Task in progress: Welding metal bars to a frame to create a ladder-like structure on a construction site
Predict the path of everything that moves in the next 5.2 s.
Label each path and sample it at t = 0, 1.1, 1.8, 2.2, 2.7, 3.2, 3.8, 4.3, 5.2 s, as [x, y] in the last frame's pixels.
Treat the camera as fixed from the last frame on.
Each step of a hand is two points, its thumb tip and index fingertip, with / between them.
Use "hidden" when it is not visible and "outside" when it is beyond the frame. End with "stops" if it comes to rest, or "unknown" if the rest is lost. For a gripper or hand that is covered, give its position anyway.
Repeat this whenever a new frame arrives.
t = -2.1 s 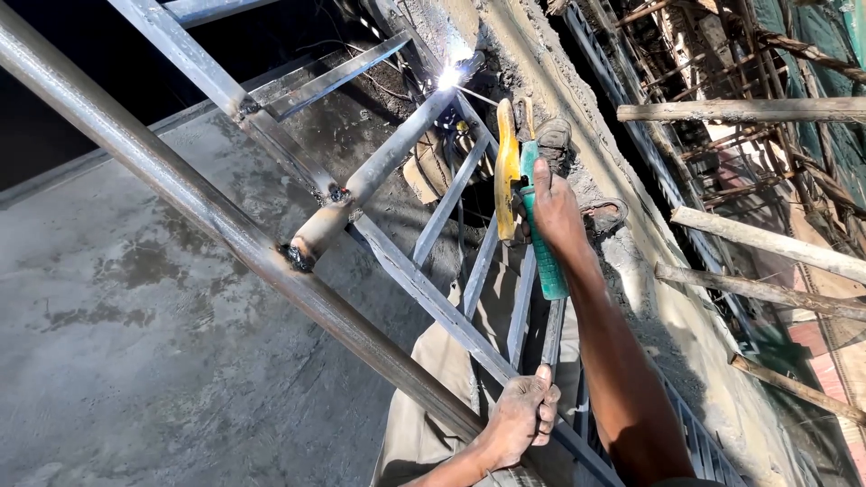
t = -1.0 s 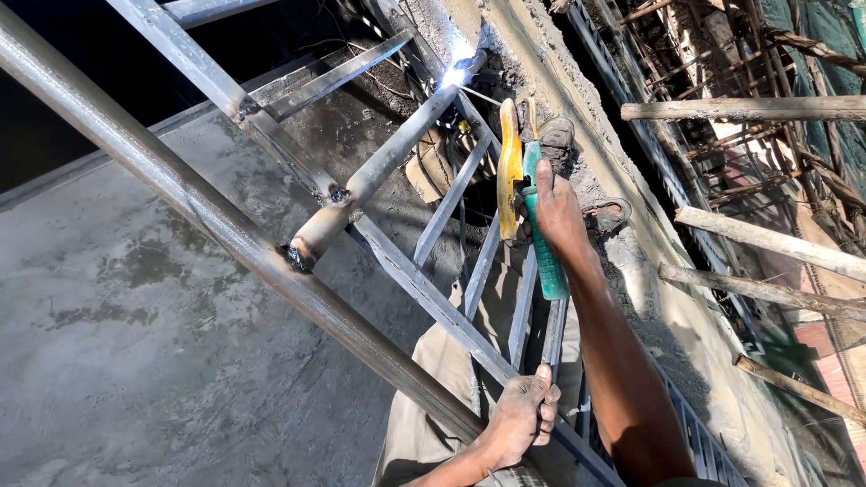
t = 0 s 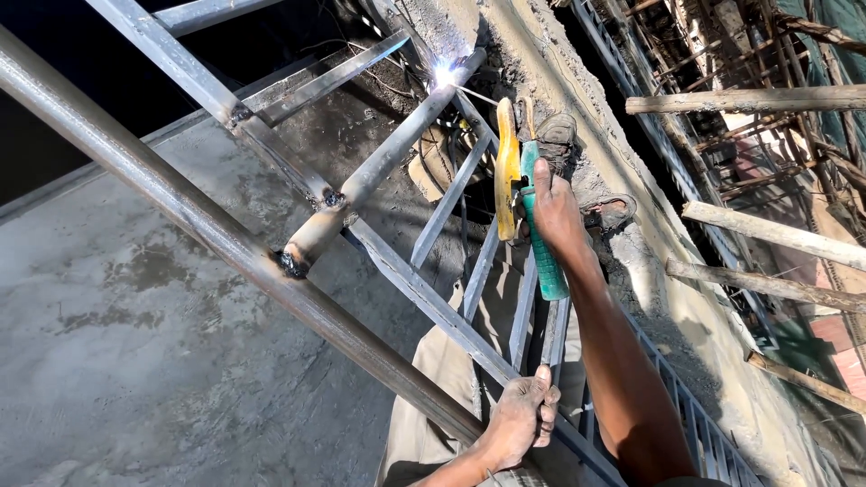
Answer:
green and yellow welding electrode holder with rod and cable: [525, 191] [528, 188] [532, 185] [529, 189] [533, 184] [525, 189] [523, 188] [561, 184] [715, 379]
left hand: [546, 362]/[543, 403] [543, 360]/[543, 401] [544, 361]/[547, 403] [544, 362]/[547, 404] [544, 361]/[546, 402] [543, 365]/[546, 403] [542, 362]/[545, 404] [548, 364]/[550, 408] outside
right hand: [541, 163]/[538, 195] [547, 159]/[540, 197] [554, 159]/[545, 194] [548, 162]/[540, 196] [554, 160]/[544, 194] [544, 160]/[535, 197] [542, 162]/[537, 195] [590, 161]/[573, 191] [747, 378]/[707, 360]

